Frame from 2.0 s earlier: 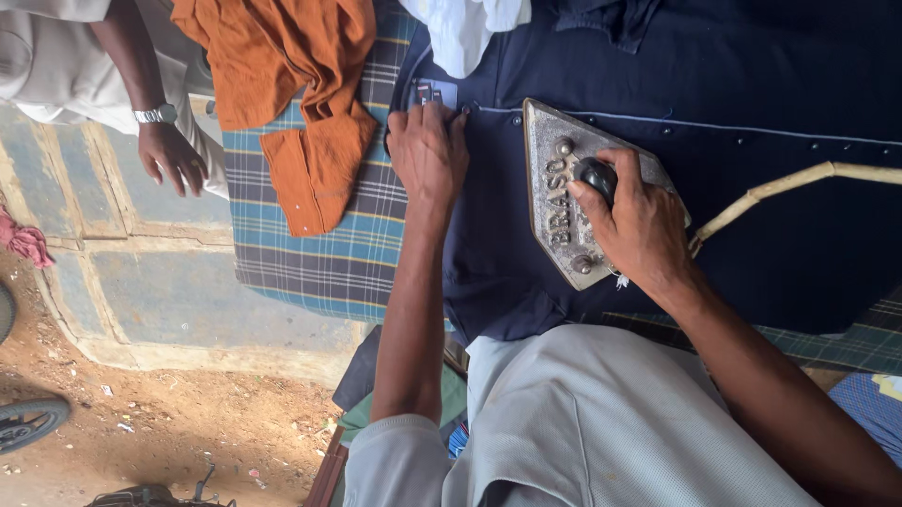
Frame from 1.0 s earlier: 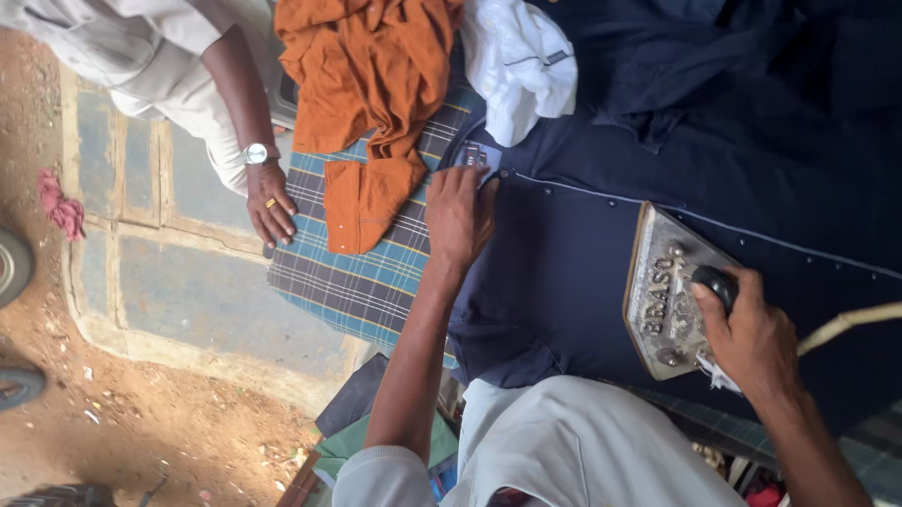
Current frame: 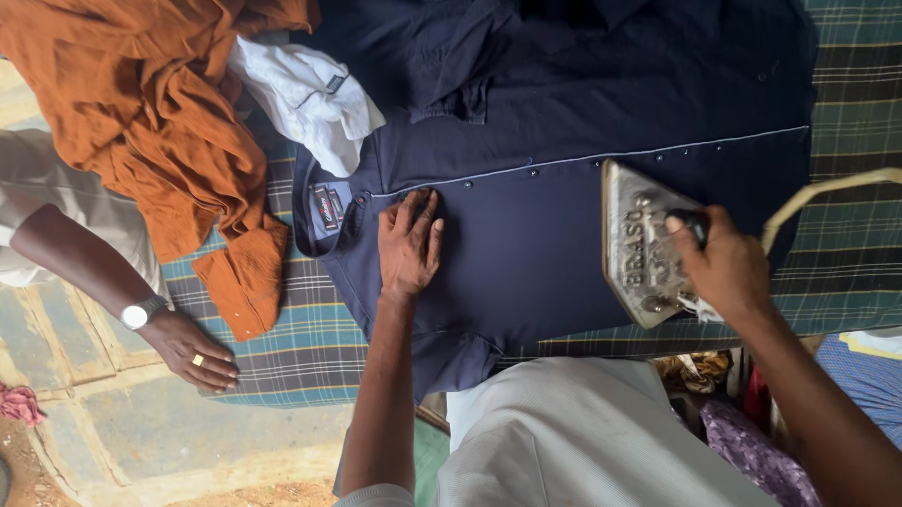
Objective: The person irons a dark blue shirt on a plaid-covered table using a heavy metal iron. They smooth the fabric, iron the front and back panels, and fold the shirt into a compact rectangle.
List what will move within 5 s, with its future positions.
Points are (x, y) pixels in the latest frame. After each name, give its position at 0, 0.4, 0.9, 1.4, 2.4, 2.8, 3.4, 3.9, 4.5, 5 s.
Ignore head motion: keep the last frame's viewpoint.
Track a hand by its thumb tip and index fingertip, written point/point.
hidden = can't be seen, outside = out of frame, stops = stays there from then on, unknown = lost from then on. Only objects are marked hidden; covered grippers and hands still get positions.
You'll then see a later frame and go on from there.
heavy metal iron: (655, 242) (669, 248) (703, 235) (757, 200) (778, 230) (864, 156) (857, 147) stops
dark blue shirt: (564, 169) (564, 169) (564, 169) (564, 169) (564, 169) (564, 169) (564, 169) (565, 185) (584, 243) (582, 226)
left hand: (439, 222)/(434, 196) (437, 231)/(428, 201) (434, 233)/(416, 196) (434, 240)/(416, 207) (595, 255)/(578, 211) (602, 209)/(588, 159) (526, 240)/(516, 206) (349, 309)/(363, 314) (387, 384)/(374, 386) (376, 362)/(378, 354)
right hand: (671, 221)/(694, 224) (704, 223)/(727, 231) (755, 203)/(767, 223) (823, 157)/(838, 169) (892, 197)/outside outside (794, 189)/(828, 155) (772, 254)/(776, 269) (776, 324)/(805, 327) (753, 267)/(764, 266)

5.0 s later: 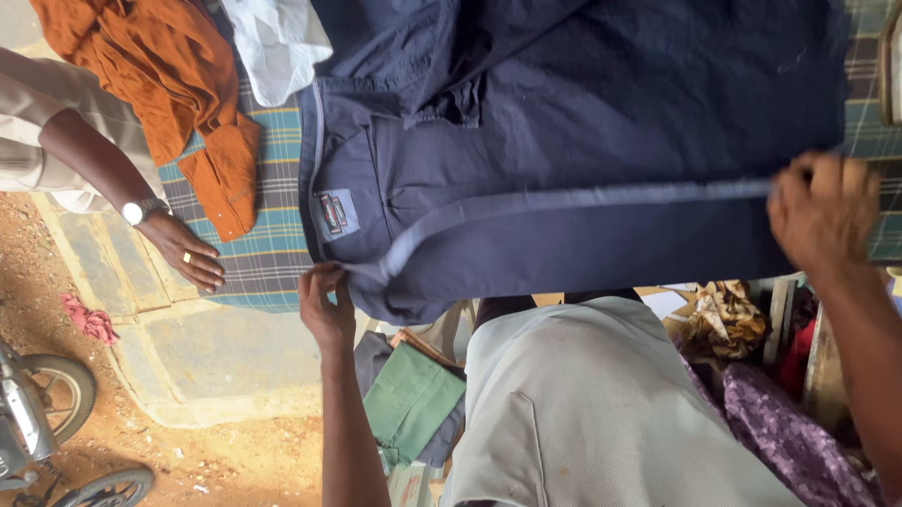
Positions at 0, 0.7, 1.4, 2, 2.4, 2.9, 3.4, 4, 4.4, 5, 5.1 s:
dark blue shirt: (578, 148) (576, 148) (574, 122) (564, 113) (576, 97) (578, 97) (549, 95) (538, 122) (522, 121) (527, 124) (540, 124)
left hand: (340, 277)/(340, 268) (376, 157)/(357, 147) (362, 156)/(351, 154) (359, 148)/(349, 163) (355, 150)/(347, 165) (381, 160)/(359, 158) (279, 175)/(260, 155) (286, 198)/(280, 180) (283, 170)/(275, 166) (292, 196)/(284, 181) (307, 206)/(303, 189)
right hand: (777, 200)/(791, 198) outside (661, 24)/outside outside outside outside outside (558, 167)/(566, 153) (460, 103)/(460, 76) (482, 134)/(486, 128) (497, 146)/(499, 140)

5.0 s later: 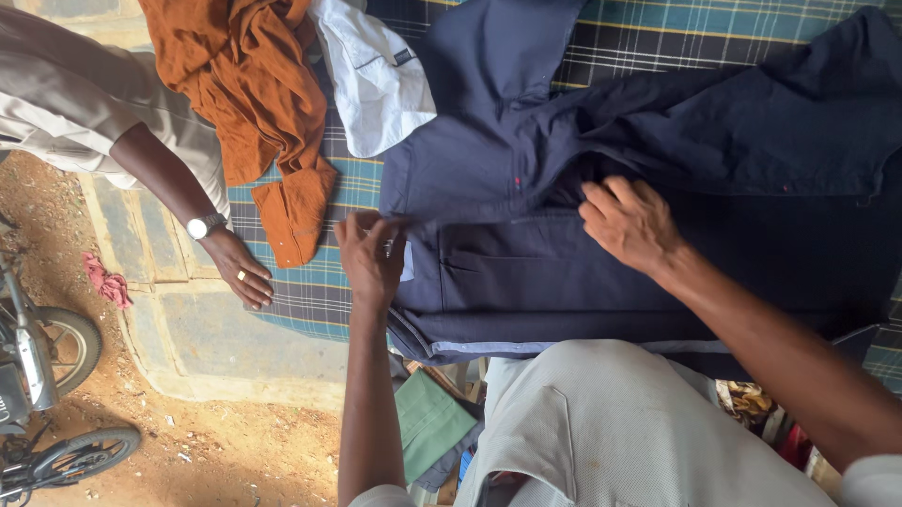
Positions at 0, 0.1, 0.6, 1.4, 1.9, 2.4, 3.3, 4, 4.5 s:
dark blue shirt: (634, 218) (645, 221) (637, 229) (652, 235) (679, 217) (669, 200) (664, 201) (605, 177) (607, 171)
left hand: (402, 233)/(400, 220) (410, 243)/(412, 228) (432, 243)/(424, 220) (442, 245)/(433, 235) (577, 104)/(588, 92) (557, 87)/(569, 73) (598, 129)/(585, 97) (395, 98)/(380, 94) (392, 89)/(383, 89)
right hand: (586, 214)/(592, 211) (598, 229)/(602, 225) (836, 194)/(875, 195) (884, 267)/outside (899, 95)/outside (897, 89)/outside (781, 128)/(855, 74) (484, 199)/(483, 136) (485, 197)/(472, 148)

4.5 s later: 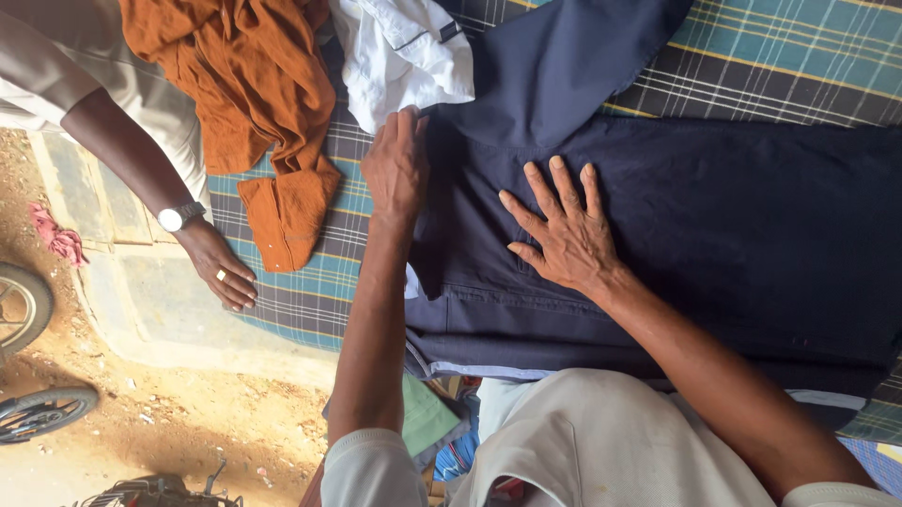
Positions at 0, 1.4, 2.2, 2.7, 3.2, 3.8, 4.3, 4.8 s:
dark blue shirt: (648, 253) (636, 259) (588, 272) (628, 273) (659, 260) (662, 268) (662, 268) (709, 262)
left hand: (421, 121)/(411, 119) (387, 174)/(372, 167) (423, 305)/(389, 271) (430, 305)/(425, 271) (445, 284)/(444, 252) (634, 290)/(631, 238) (694, 255)/(711, 208) (652, 125)/(660, 109)
right hand: (508, 248)/(501, 195) (485, 256)/(475, 214) (423, 271)/(382, 225) (564, 293)/(570, 239) (868, 390)/(876, 383) (759, 324)/(819, 279) (769, 270)/(836, 213) (719, 224)/(767, 158)

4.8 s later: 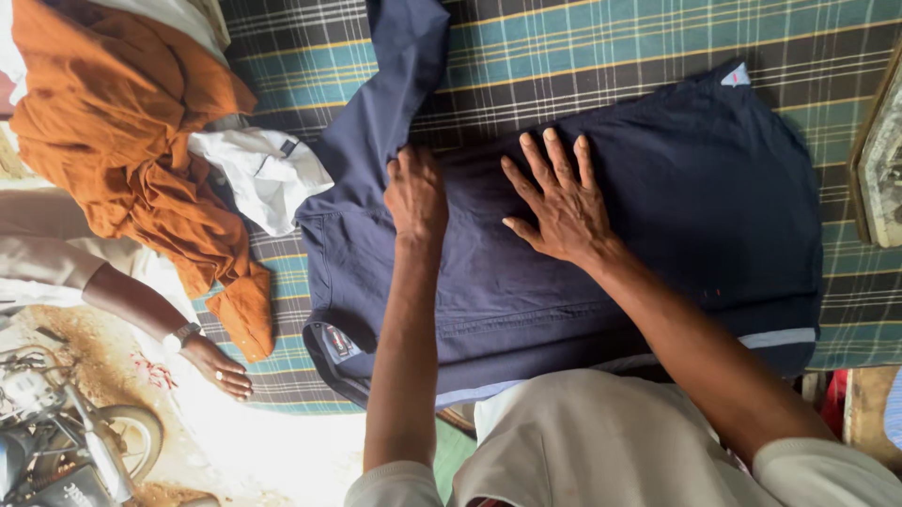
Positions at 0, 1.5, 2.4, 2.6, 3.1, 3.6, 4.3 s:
heavy metal iron: (881, 162) hidden (728, 235) (700, 264) (662, 159) (539, 183) (436, 184)
dark blue shirt: (557, 246) (482, 293) (482, 293) (482, 293) (482, 293) (476, 287) (497, 279)
left hand: (425, 172)/(426, 159) (464, 289)/(429, 252) (493, 371)/(473, 351) (490, 338)/(476, 314) (405, 222)/(375, 194) (383, 187)/(385, 183) (344, 269)/(328, 246)
right hand: (504, 221)/(505, 162) (653, 230)/(692, 174) (686, 309)/(695, 256) (684, 306)/(719, 278) (622, 198)/(666, 167) (488, 257)/(509, 216) (367, 257)/(371, 212)

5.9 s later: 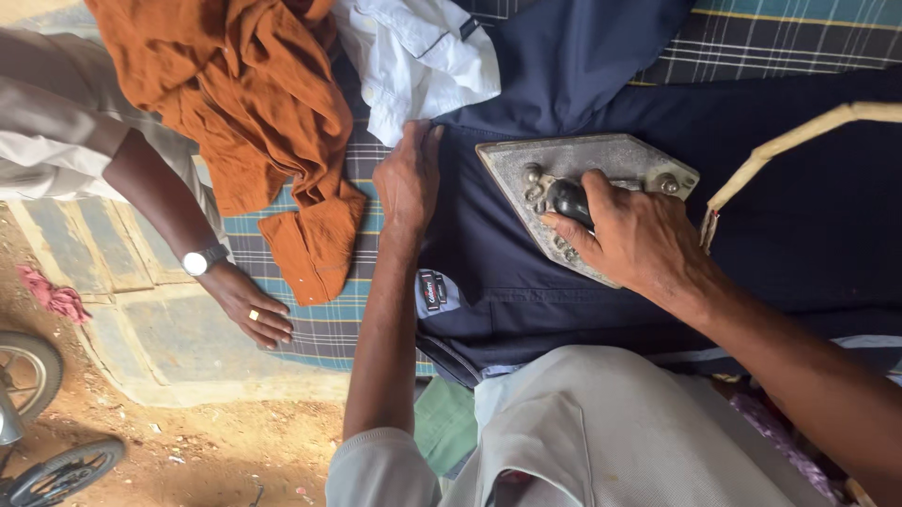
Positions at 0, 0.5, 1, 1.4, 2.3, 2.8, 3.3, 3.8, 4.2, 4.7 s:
heavy metal iron: (585, 200) (576, 237) (542, 204) (506, 213) (475, 223) (474, 218) (484, 202) (630, 223) (696, 201) (661, 127)
left hand: (437, 131)/(424, 128) (433, 125)/(421, 124) (421, 131)/(415, 123) (469, 281)/(386, 268) (478, 292)/(402, 299) (501, 304)/(442, 281) (501, 302)/(495, 271) (509, 292)/(493, 268) (482, 161)/(470, 126) (465, 153)/(452, 123)
right hand: (557, 231)/(592, 200) (549, 293)/(579, 259) (501, 240)/(541, 212) (456, 222)/(499, 191) (432, 250)/(469, 206) (427, 254)/(462, 209) (418, 215)/(431, 153) (592, 246)/(627, 209) (667, 241)/(704, 199) (610, 164)/(664, 127)

